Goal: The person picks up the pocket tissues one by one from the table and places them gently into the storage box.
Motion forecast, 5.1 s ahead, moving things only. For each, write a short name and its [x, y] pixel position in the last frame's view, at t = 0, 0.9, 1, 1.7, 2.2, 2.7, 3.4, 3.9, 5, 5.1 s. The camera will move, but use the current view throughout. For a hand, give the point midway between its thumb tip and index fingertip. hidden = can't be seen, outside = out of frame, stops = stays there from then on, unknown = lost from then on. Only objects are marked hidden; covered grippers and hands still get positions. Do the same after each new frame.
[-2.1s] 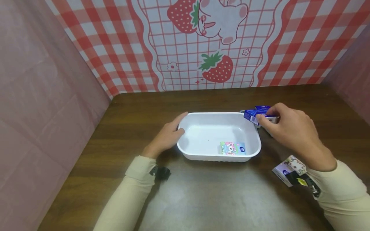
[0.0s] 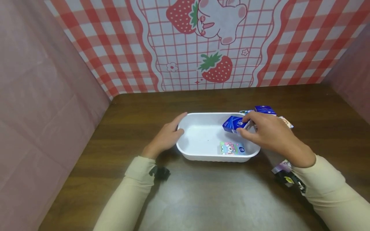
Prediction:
dark blue pocket tissue pack: [236, 124] [230, 132] [230, 134] [232, 134] stops
right hand: [243, 128] [236, 134] [236, 135] [238, 137] [238, 136] [240, 132] [248, 125] [253, 121] [264, 117] [264, 118]

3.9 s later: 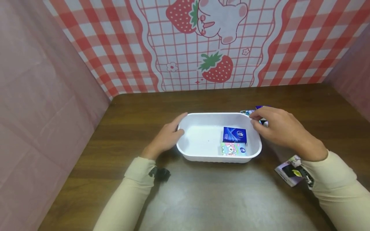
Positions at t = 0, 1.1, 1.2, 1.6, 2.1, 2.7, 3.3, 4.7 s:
dark blue pocket tissue pack: [262, 107] [262, 107] [262, 107] [265, 112] [265, 112] [265, 112] [265, 114] [268, 116]
right hand: [254, 121] [265, 117] [265, 118] [265, 118] [264, 116] [261, 119] [263, 121] [268, 119]

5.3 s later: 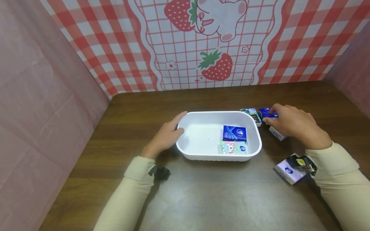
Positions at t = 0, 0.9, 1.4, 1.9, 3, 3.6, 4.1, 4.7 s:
dark blue pocket tissue pack: [268, 114] [269, 114] [269, 114] [269, 114] [270, 115] [270, 115] [271, 113] [269, 107]
right hand: [269, 117] [270, 116] [270, 115] [271, 114] [271, 113] [272, 112] [274, 110] [272, 106]

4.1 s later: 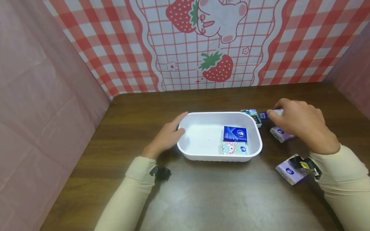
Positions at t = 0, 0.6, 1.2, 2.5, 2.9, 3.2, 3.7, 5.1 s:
dark blue pocket tissue pack: [271, 114] [269, 107] [262, 108] [254, 115] [252, 116] [250, 118] [244, 121] [242, 125]
right hand: [274, 111] [272, 106] [267, 107] [258, 112] [257, 113] [255, 115] [251, 118] [247, 126]

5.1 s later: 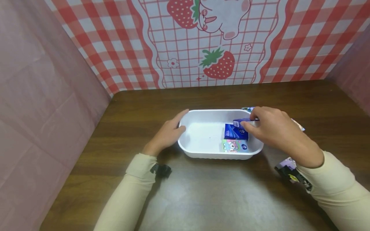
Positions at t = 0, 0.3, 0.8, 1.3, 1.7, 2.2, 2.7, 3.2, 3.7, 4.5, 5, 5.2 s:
dark blue pocket tissue pack: [244, 123] [244, 124] [245, 126] [245, 129] stops
right hand: [248, 124] [248, 127] [246, 130] [246, 130] [246, 128] [253, 127] [260, 130] [262, 135] [264, 136] [268, 148] [276, 153] [279, 156]

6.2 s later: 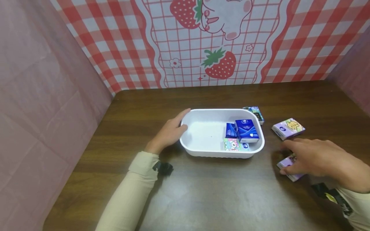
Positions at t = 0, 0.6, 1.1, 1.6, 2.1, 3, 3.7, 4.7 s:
lilac pocket tissue pack with white cartoon: [292, 167] [292, 167] [291, 166] [290, 163] [289, 159] [285, 149] [284, 142] [283, 134]
right hand: [284, 160] [286, 157] [285, 156] [283, 155] [283, 153] [282, 143] [282, 137] [279, 130]

